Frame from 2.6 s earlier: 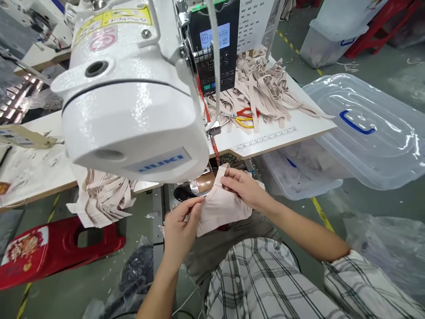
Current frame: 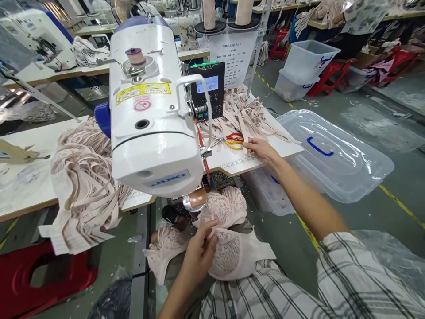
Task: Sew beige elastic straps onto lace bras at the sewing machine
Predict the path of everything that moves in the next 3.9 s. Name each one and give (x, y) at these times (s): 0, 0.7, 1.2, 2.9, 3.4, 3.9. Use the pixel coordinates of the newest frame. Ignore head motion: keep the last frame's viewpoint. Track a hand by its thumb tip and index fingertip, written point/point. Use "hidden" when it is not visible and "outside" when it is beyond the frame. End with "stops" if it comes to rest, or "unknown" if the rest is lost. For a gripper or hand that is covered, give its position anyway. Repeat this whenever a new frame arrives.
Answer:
beige lace bra: (232, 248) (213, 248) (219, 250) (208, 227) (207, 231) (209, 219)
beige elastic strap: (247, 142) (216, 220) (212, 219) hidden hidden hidden
left hand: (215, 234)/(216, 223) (205, 229)/(203, 213) (209, 234)/(210, 233) (193, 205)/(200, 199) (194, 205)/(199, 196) (191, 208)/(197, 201)
right hand: (240, 144)/(244, 152) (212, 230)/(209, 233) (206, 228)/(203, 233) unknown

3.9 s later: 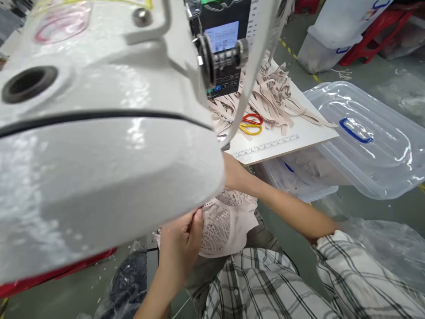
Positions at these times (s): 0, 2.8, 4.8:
beige lace bra: (222, 226) (240, 213) (230, 235)
left hand: (200, 212)/(207, 202) (217, 212)/(212, 191) (209, 245)/(211, 243)

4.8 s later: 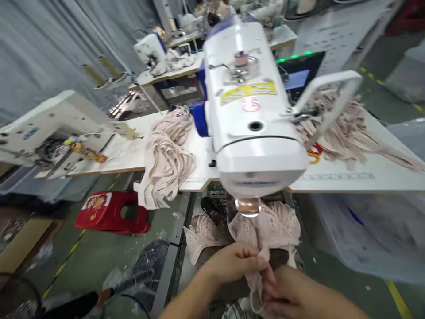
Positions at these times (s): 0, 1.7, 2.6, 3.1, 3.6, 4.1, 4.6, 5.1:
beige lace bra: (267, 244) (237, 240) (229, 243) (235, 234) (237, 231) (240, 232) (241, 229) (245, 228)
beige elastic strap: (258, 285) hidden (247, 252) (246, 242) (255, 239) (255, 239) (258, 237) (263, 235)
right hand: (262, 286)/(274, 302) (242, 220)/(247, 223) (243, 245)/(248, 244) (249, 238)/(243, 238) (253, 236)/(252, 239) (254, 239)/(255, 245) (256, 239)/(256, 242) (263, 239)/(265, 236)

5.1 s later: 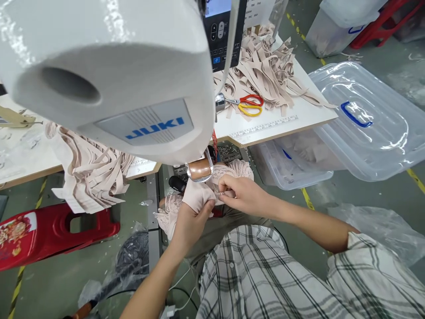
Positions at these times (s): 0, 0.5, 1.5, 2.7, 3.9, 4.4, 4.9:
beige lace bra: (203, 193) (205, 194) (208, 200) (201, 182) (221, 185) (226, 181) (231, 177)
beige elastic strap: (220, 193) (219, 196) (211, 189) (207, 165) hidden hidden hidden
left hand: (214, 198)/(216, 201) (216, 197)/(214, 201) (157, 231)/(173, 185) (207, 188)/(206, 164) (203, 184)/(201, 162) (205, 182)/(197, 162) (207, 182)/(198, 159)
right hand: (221, 197)/(222, 193) (219, 200)/(221, 202) (210, 195)/(207, 195) (207, 162)/(204, 166) unknown

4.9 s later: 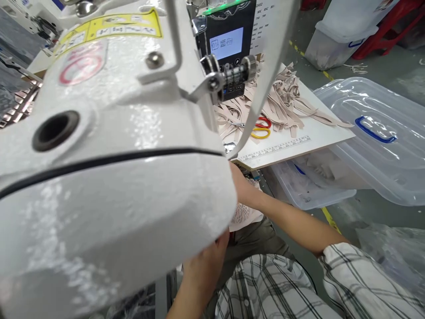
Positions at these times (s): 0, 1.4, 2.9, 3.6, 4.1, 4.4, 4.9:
beige lace bra: (244, 215) (231, 235) (231, 232) (239, 226) (225, 238) (222, 237) (220, 236)
beige elastic strap: hidden (234, 206) (227, 236) (218, 233) (209, 236) (206, 232) (206, 232)
red and yellow scissors: (260, 128) (260, 128) (260, 128) (260, 128) (269, 148) (288, 202) (254, 245)
left hand: (218, 219)/(209, 196) (253, 253)/(241, 239) (227, 242)/(231, 256) (224, 234)/(220, 247) (211, 238)/(213, 243) (208, 234)/(212, 242) (206, 233)/(212, 243)
right hand: (205, 176)/(200, 172) (236, 226)/(240, 231) (231, 240)/(229, 239) (262, 163)/(250, 156) (263, 146)/(268, 142) (285, 203)/(276, 192) (258, 248)/(247, 234)

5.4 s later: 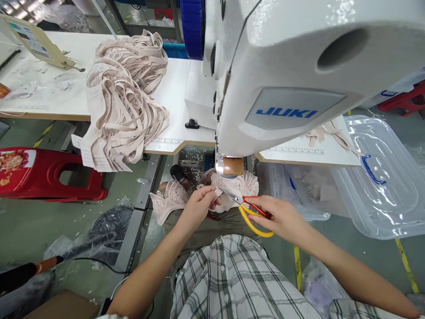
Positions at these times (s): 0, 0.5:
left hand: (217, 193)/(218, 203) (215, 187)/(209, 198)
right hand: (252, 212)/(243, 202) (247, 221)/(239, 203)

